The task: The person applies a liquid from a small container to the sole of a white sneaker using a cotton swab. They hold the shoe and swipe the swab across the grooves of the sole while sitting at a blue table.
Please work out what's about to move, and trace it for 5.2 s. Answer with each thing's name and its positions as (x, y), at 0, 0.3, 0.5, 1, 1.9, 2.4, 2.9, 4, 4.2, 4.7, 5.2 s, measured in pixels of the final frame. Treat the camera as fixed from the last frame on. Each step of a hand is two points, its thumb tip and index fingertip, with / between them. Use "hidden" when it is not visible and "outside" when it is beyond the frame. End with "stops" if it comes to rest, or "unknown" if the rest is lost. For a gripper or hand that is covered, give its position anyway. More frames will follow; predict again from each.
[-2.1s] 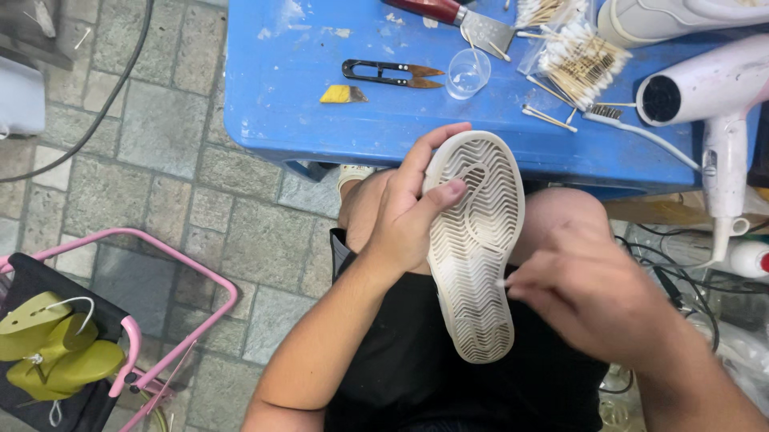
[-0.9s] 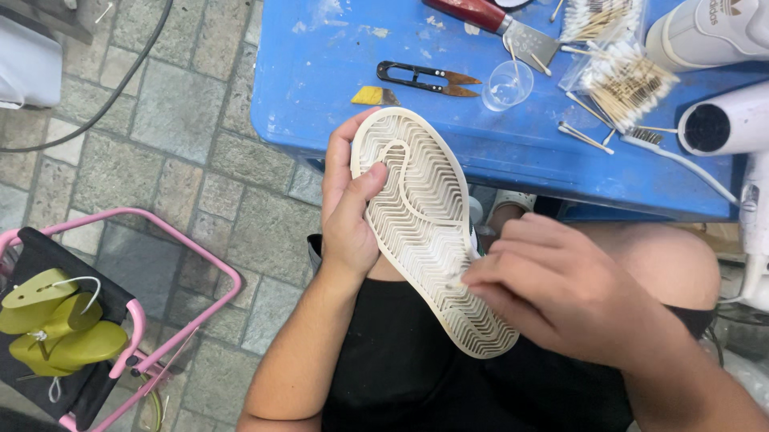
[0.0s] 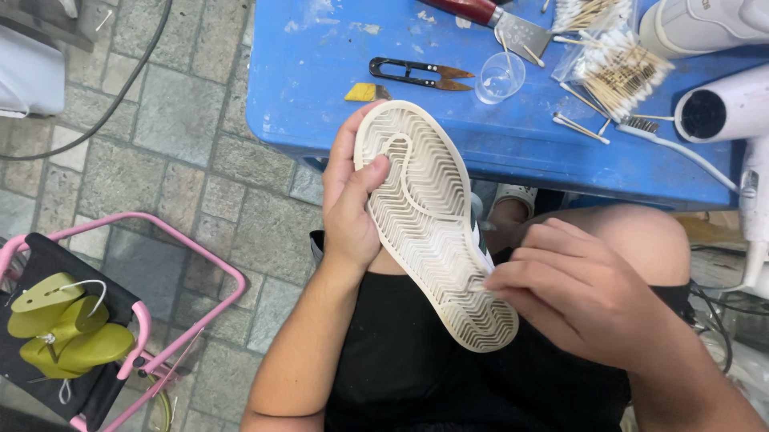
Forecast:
white sneaker with dark stripes: (429, 224) (368, 246) (359, 255) (350, 293) (442, 195) (450, 198) (452, 199) (457, 202) (464, 205) (468, 203) (457, 200)
wooden cotton swab: (487, 283) (591, 178) (580, 88) (526, 79) (507, 286) (505, 273) (489, 269) (484, 269) hidden hidden hidden
left hand: (380, 159)/(384, 106) (314, 175)/(331, 118) (300, 180)/(316, 143) (305, 300)/(330, 213) (416, 181)/(443, 141) (432, 194)/(451, 138) (433, 191)/(453, 140) (437, 194)/(453, 137) (449, 191)/(461, 139) (450, 199)/(463, 140) (440, 193)/(451, 140)
right hand: (494, 294)/(496, 277) (592, 179)/(598, 169) (571, 84)/(575, 87) (517, 77)/(523, 75) (508, 288)/(523, 277) (506, 284)/(518, 272) (493, 277)/(504, 265) (508, 275)/(489, 262) (500, 297)/(478, 280) (498, 299)/(479, 284) (480, 292)/(482, 284)

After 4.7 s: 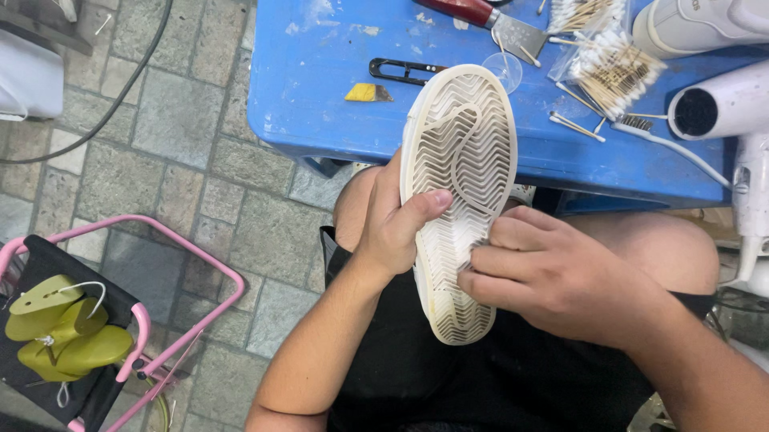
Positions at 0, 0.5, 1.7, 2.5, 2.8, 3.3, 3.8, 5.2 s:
white sneaker with dark stripes: (457, 202) (446, 198) (460, 198) (459, 197) (446, 195) (429, 192) (424, 189) (440, 195)
wooden cotton swab: hidden hidden hidden hidden (494, 270) (491, 271) (487, 261) (459, 276)
left hand: (439, 198)/(451, 141) (429, 192)/(439, 141) (449, 188)/(452, 140) (450, 186)/(456, 135) (421, 190)/(441, 138) (403, 183)/(429, 134) (403, 181)/(416, 129) (426, 179)/(438, 124)
right hand: (488, 295)/(469, 279) (471, 288)/(472, 280) (478, 279)/(461, 264) (474, 289)/(456, 276) (500, 278)/(499, 263) (502, 274)/(500, 256) (489, 276)/(497, 268) (477, 287)/(467, 273)

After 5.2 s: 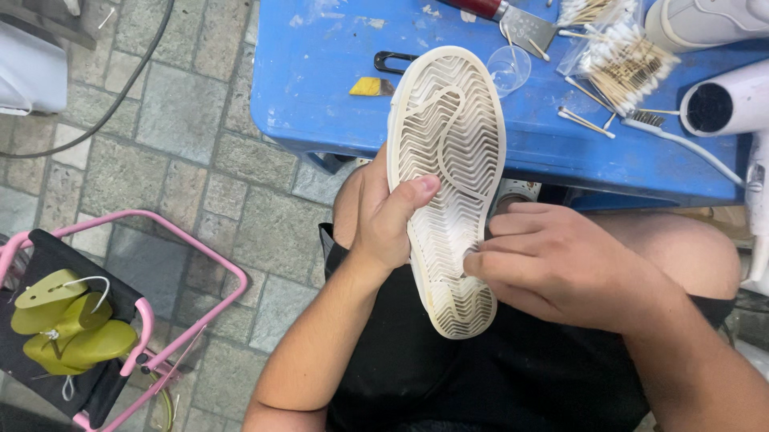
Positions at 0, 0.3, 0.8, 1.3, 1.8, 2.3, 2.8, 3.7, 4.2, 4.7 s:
white sneaker with dark stripes: (447, 192) (450, 192) (448, 192) (442, 189) (445, 187) (436, 189) (440, 191) (427, 185) (409, 183) (408, 181)
wooden cotton swab: (465, 275) (476, 270) (480, 264) (463, 279) (461, 273) (479, 281) (468, 279) (519, 242) (514, 63) (512, 244)
left hand: (433, 175)/(446, 118) (431, 175)/(446, 120) (431, 174)/(445, 122) (423, 181)/(436, 132) (431, 180)/(438, 133) (421, 183)/(429, 135) (427, 185)/(434, 138) (401, 185)/(425, 138) (380, 167)/(409, 113) (378, 179)/(402, 138)
right hand: (484, 286)/(474, 272) (484, 276)/(496, 269) (489, 280)/(497, 268) (469, 289)/(473, 281) (465, 286)/(465, 272) (483, 289)/(488, 280) (471, 285)/(476, 277) (525, 239)/(538, 229) (515, 64)/(523, 54) (504, 248)/(521, 225)

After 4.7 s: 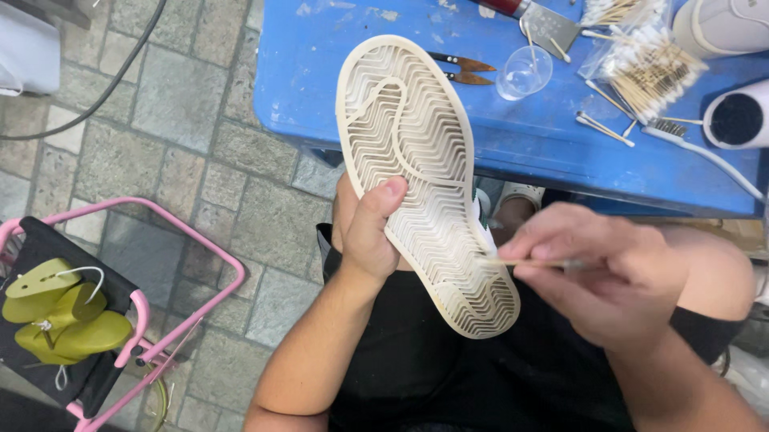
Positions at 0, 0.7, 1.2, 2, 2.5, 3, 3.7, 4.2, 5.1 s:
white sneaker with dark stripes: (421, 187) (425, 183) (421, 177) (441, 180) (428, 180) stops
wooden cotton swab: (529, 262) (495, 279) (489, 273) (486, 281) (515, 287) (493, 285) (488, 286) (508, 275) (499, 294)
left hand: (390, 185)/(416, 141) (400, 183)/(417, 138) (395, 175)/(415, 132) (422, 182)/(431, 129) (399, 178)/(416, 131) (401, 178)/(423, 135) (406, 179)/(423, 139) (409, 182)/(429, 146) (411, 184)/(426, 136)
right hand: (519, 264)/(540, 242) (476, 287)/(527, 309) (484, 281)/(537, 309) (479, 286)/(513, 285) (503, 287)/(549, 295) (484, 291)/(530, 303) (478, 288)/(537, 312) (495, 275)/(548, 290) (491, 301)/(538, 309)

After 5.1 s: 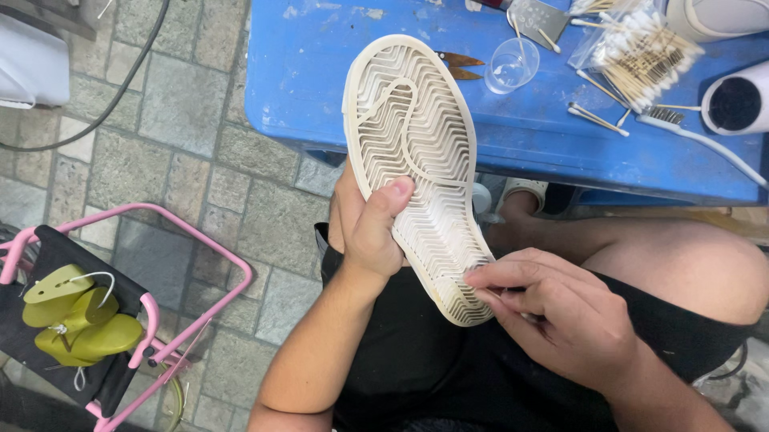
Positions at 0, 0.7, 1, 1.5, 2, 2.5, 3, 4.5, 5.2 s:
white sneaker with dark stripes: (417, 180) (415, 176) (417, 176) (413, 175) (415, 179) (399, 182) (384, 180) (363, 202) (363, 202)
wooden cotton swab: (488, 288) (481, 271) (470, 273) (483, 268) (473, 274) (593, 188) (588, 144) hidden hidden
left hand: (396, 183)/(410, 135) (395, 181)/(409, 141) (397, 179)/(411, 140) (392, 181)/(403, 136) (390, 189)/(411, 140) (331, 167)/(382, 126) (311, 161)/(356, 116) (279, 192)/(333, 117) (284, 200)/(330, 125)
right hand: (480, 296)/(526, 301) (472, 278)/(520, 298) (462, 276)/(507, 301) (470, 270)/(515, 298) (467, 282)/(513, 302) (576, 183)/(601, 192) (583, 152)/(587, 141) (617, 88)/(610, 43) (604, 59)/(622, 35)

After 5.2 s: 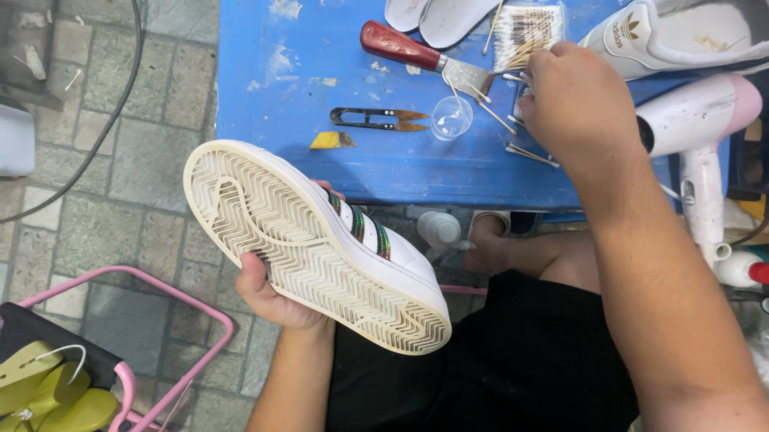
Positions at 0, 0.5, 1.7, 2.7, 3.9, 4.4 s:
small bunch of cotton swabs: hidden (530, 75) (544, 97) (492, 156) stops
wooden cotton swab: hidden hidden hidden hidden (496, 141) (485, 120)
right hand: (527, 97)/(538, 77) (533, 79)/(532, 78) (539, 104)/(539, 98) (517, 95)/(528, 86) (491, 136)/(504, 111) (480, 117)/(509, 112)

